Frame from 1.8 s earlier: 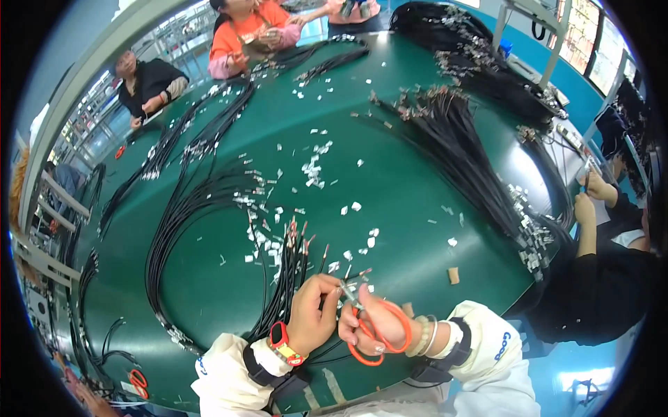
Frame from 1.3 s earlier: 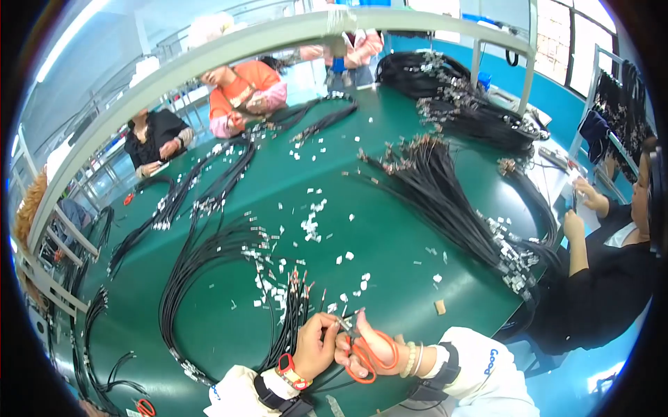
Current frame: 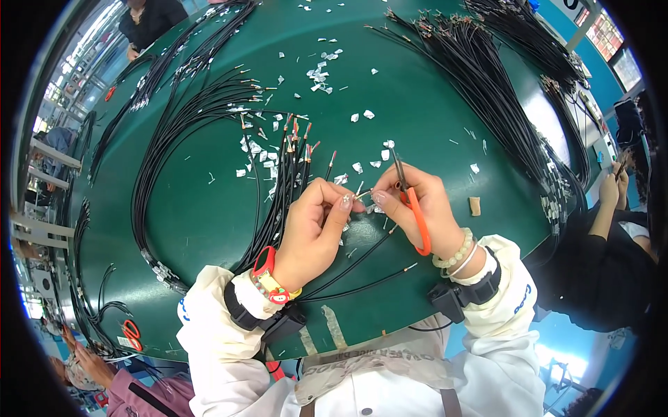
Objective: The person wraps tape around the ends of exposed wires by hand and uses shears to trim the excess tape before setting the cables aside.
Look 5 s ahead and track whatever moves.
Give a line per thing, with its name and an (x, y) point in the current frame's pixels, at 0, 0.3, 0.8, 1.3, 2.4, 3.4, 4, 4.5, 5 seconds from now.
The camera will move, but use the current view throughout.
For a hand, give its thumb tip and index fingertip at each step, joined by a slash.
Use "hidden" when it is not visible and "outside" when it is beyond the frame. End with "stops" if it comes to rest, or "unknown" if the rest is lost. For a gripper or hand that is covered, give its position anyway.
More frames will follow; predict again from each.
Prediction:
orange-handled shears: (411, 204) (465, 172) (438, 194) (399, 207) (401, 218) (408, 228) (392, 230) (389, 231) (391, 222)
left hand: (349, 195)/(345, 206) (187, 129)/(186, 129) (336, 229)/(325, 218) (359, 218)/(357, 211) (355, 215)/(357, 215) (346, 211)/(354, 210) (357, 210)/(366, 207) (353, 212)/(362, 209) (341, 205)/(345, 196)
right hand: (380, 194)/(381, 189) (495, 135)/(450, 127) (412, 160)/(405, 161) (369, 189)/(378, 184) (367, 201)/(371, 200) (372, 236)/(383, 194) (360, 249)/(377, 196) (358, 245)/(366, 193) (356, 223)/(372, 194)

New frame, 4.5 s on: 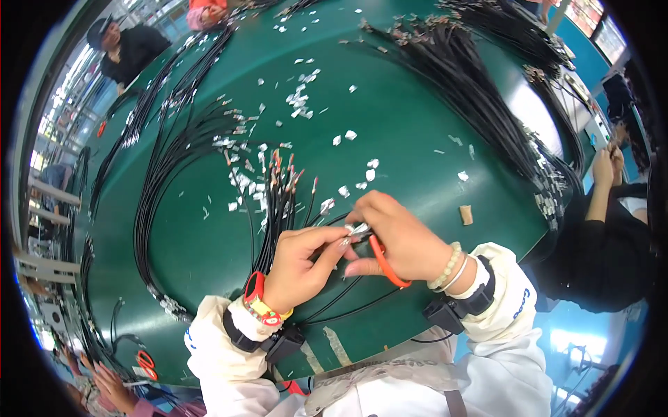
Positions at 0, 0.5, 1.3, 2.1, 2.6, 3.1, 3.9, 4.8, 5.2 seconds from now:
orange-handled shears: (380, 255) (381, 246) (399, 233) (376, 242) (412, 242) (390, 242) (393, 235) (404, 227) (398, 230)
black cable with stripped end: (345, 237) (333, 227) (345, 239) (331, 238) (366, 254) (352, 238) (355, 234) (349, 239) (343, 228)
left hand: (342, 241)/(351, 237) (331, 235)/(334, 226) outside (328, 244)/(325, 233) (362, 261)/(363, 259) (355, 241)/(358, 240) (356, 236)/(359, 240) (352, 247)/(349, 245) (337, 231)/(348, 247)
right hand: (352, 272)/(354, 221) (347, 252)/(360, 222) (362, 225)/(367, 223) (346, 232)/(350, 229) (382, 243)/(377, 236) (374, 236)/(364, 219) (380, 225)/(379, 222) (368, 225)/(367, 221) (363, 229)/(365, 226)

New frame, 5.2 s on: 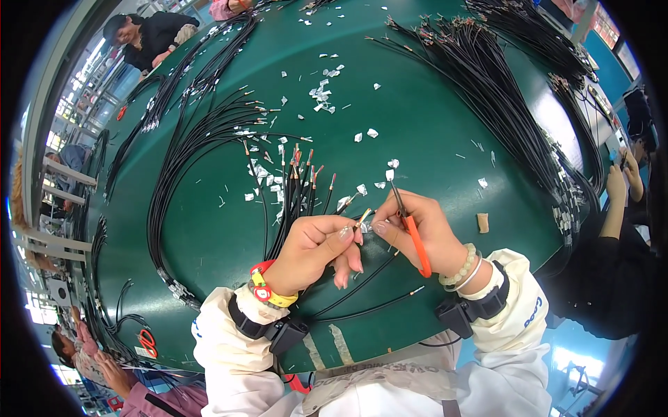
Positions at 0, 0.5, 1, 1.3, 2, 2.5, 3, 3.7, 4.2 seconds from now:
orange-handled shears: (412, 231) (415, 242) (414, 237) (409, 239) (399, 249) (419, 223) (416, 238) (467, 352) (433, 378)
black cable with stripped end: (356, 224) (361, 225) (360, 225) (364, 224) (362, 227) (358, 235) (367, 239) (386, 354) (403, 386)
left hand: (350, 227)/(360, 244) (356, 231)/(365, 243) (356, 229)/(363, 239) (359, 230)/(366, 237) (354, 229)/(364, 236) (349, 213)/(371, 223) (365, 226)/(380, 236) (391, 359)/(374, 354) (401, 388)/(384, 382)
right hand: (376, 227)/(379, 224) (385, 221)/(385, 213) (385, 219)/(386, 203) (383, 219)/(383, 204) (377, 231)/(379, 228) (380, 216)/(382, 207) (379, 227)/(384, 223) (448, 372)/(414, 339) (427, 406)/(407, 397)

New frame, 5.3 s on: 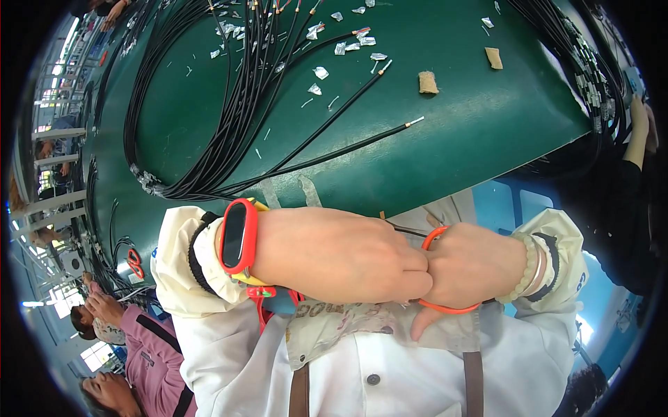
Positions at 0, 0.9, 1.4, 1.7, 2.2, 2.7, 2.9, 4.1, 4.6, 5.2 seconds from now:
orange-handled shears: (438, 266) (481, 68) outside (408, 58) (411, 49) (369, 46) (360, 46) (373, 68) (376, 60) (380, 51)
black cable with stripped end: (365, 89) (365, 89) (365, 89) (336, 53) (350, 59) (303, 53) (296, 44) (326, 52) (321, 52) (310, 56)
left hand: (383, 295)/(388, 284) (192, 26)/(194, 37) (348, 105)/(329, 82) (346, 76)/(336, 70) (364, 78)/(360, 58) (327, 65)/(344, 58) (313, 56)/(323, 50) (323, 59)/(328, 56) (313, 60)/(317, 52) (316, 71)/(311, 61)
right hand: (421, 335)/(433, 288) (467, 64)/(471, 32) outside (372, 42)/(389, 50) (365, 45)/(377, 51) (332, 30)/(338, 37) (321, 31)/(328, 36) (336, 52)/(351, 56) (339, 52)/(347, 53) (333, 47)/(351, 43)

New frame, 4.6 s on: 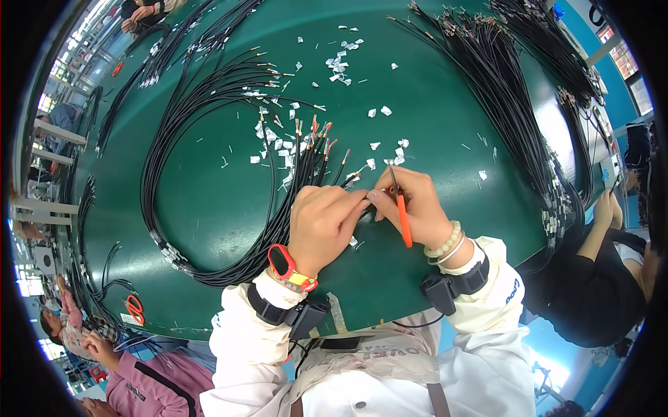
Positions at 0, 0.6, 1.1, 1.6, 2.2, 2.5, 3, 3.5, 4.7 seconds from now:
orange-handled shears: (401, 208) (409, 212) (398, 223) (390, 228) (385, 234) (403, 217) (404, 210) (413, 225) (426, 211)
black cable with stripped end: (366, 201) (362, 209) (358, 204) (360, 206) (363, 204) (359, 203) (364, 202) (365, 225) (362, 207)
left hand: (355, 199)/(359, 193) (359, 213)/(356, 204) (354, 213)/(350, 204) (355, 213)/(353, 208) (357, 211)/(357, 209) (352, 204)/(351, 202) (360, 206)/(357, 197) (355, 228)/(359, 223) (358, 211)/(359, 205)
right hand: (375, 195)/(381, 197) (376, 200)/(389, 197) (365, 227)/(382, 194) (361, 240)/(374, 195) (356, 247)/(370, 205) (368, 205)/(377, 186) (369, 202)/(372, 199) (381, 227)/(383, 221) (388, 195)/(392, 191)

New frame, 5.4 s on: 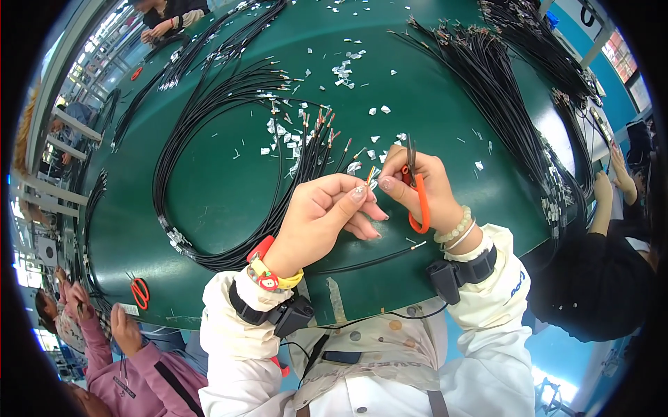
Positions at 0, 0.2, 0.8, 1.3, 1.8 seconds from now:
orange-handled shears: (416, 188) (425, 184) (413, 199) (408, 198) (413, 190)
black cable with stripped end: (367, 183) (370, 186) (364, 179) (369, 186) (329, 157)
left hand: (360, 187)/(372, 195) (363, 190)/(374, 199) (360, 184)/(368, 189) (362, 186)/(368, 192) (317, 159)/(336, 174)

